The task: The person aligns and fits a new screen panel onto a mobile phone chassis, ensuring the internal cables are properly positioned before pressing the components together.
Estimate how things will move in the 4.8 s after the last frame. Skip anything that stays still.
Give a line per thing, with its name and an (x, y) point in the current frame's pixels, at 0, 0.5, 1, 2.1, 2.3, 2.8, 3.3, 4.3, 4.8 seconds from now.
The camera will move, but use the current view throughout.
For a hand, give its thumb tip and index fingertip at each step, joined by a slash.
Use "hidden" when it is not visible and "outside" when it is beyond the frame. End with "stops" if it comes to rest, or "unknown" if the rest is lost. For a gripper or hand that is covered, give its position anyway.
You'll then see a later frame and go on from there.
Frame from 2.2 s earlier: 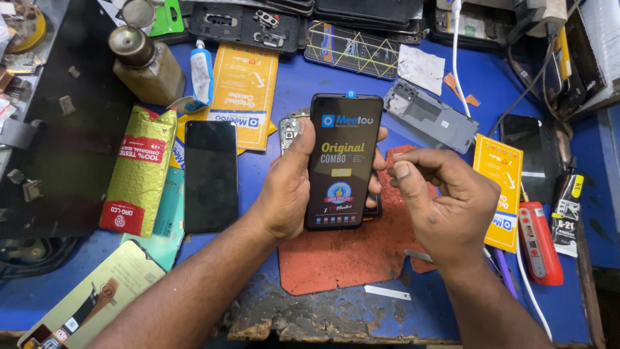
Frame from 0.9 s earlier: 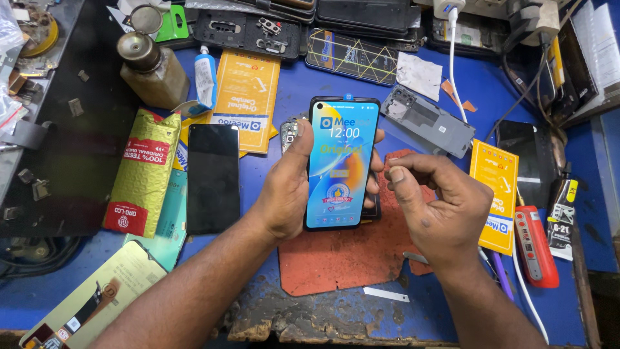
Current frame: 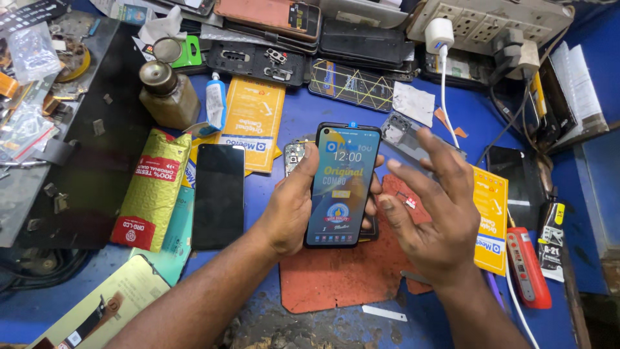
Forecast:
smartphone with Meetou-printed screen film: (341, 185) (339, 183) (342, 185) (331, 179) stops
left hand: (306, 143)/(374, 157) (301, 141)/(370, 155) (306, 147)/(363, 154) (291, 140)/(359, 151) (291, 141)/(356, 151) (285, 137)/(358, 143) (294, 140)/(358, 152) (290, 140)/(350, 151) (292, 140)/(354, 149)
right hand: (380, 195)/(397, 167) (380, 198)/(389, 190) (359, 216)/(365, 175) (362, 209)/(360, 187) (343, 229)/(340, 195) (372, 205)/(376, 177) (366, 210)/(365, 189) (352, 217)/(355, 181) (364, 205)/(366, 181)

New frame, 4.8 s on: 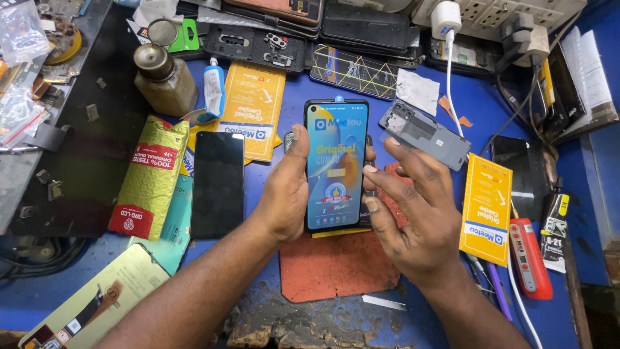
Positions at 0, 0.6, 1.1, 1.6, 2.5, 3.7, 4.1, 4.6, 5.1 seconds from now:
right hand: (367, 195)/(370, 170) (352, 235)/(334, 219) (370, 195)/(373, 163) (339, 230)/(331, 192) (348, 218)/(342, 185) (381, 194)/(376, 178) (378, 197)/(372, 179) (374, 197)/(369, 177) (372, 199)/(366, 175)

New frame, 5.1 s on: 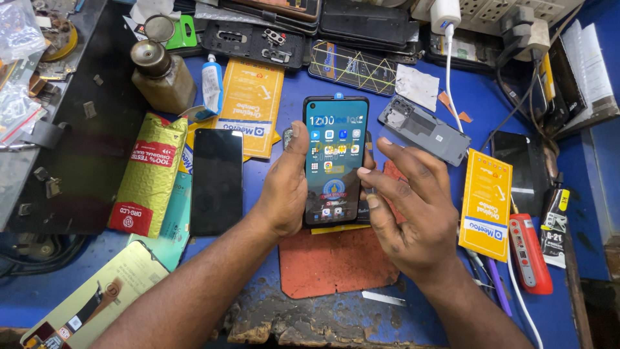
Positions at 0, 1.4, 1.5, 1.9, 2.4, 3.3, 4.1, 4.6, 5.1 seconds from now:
left hand: (294, 123)/(358, 141) (292, 124)/(355, 141) (292, 123)/(356, 141) (296, 125)/(354, 142) (290, 124)/(354, 141) (296, 128)/(346, 140) (295, 128)/(344, 135) (305, 132)/(358, 146) (299, 125)/(361, 143)
right hand: (371, 196)/(365, 172) (364, 196)/(359, 172) (365, 195)/(360, 173) (359, 204)/(351, 175) (364, 200)/(353, 176) (347, 214)/(336, 186) (347, 215)/(333, 189) (369, 195)/(365, 164) (364, 216)/(350, 202)

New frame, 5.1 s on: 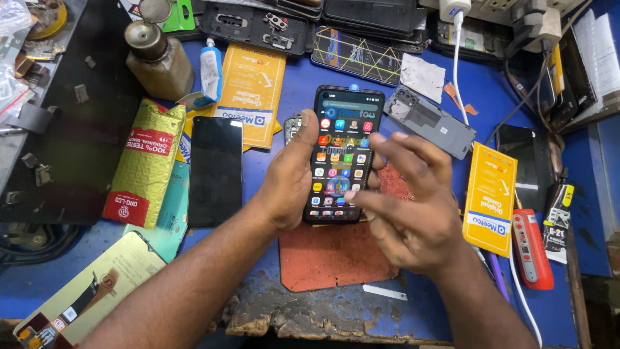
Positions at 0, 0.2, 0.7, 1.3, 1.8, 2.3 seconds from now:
smartphone with Meetou-printed screen film: (343, 155) (347, 159) (347, 157) (342, 152) (336, 148) (333, 148)
left hand: (303, 113)/(366, 133) (309, 116)/(368, 132) (307, 115)/(366, 134) (301, 110)/(364, 132) (291, 102)/(359, 124) (288, 104)/(355, 124)
right hand: (367, 207)/(354, 192) (372, 186)/(374, 149) (365, 198)/(357, 174) (360, 228)/(345, 208) (362, 214)/(344, 199) (359, 231)/(337, 219)

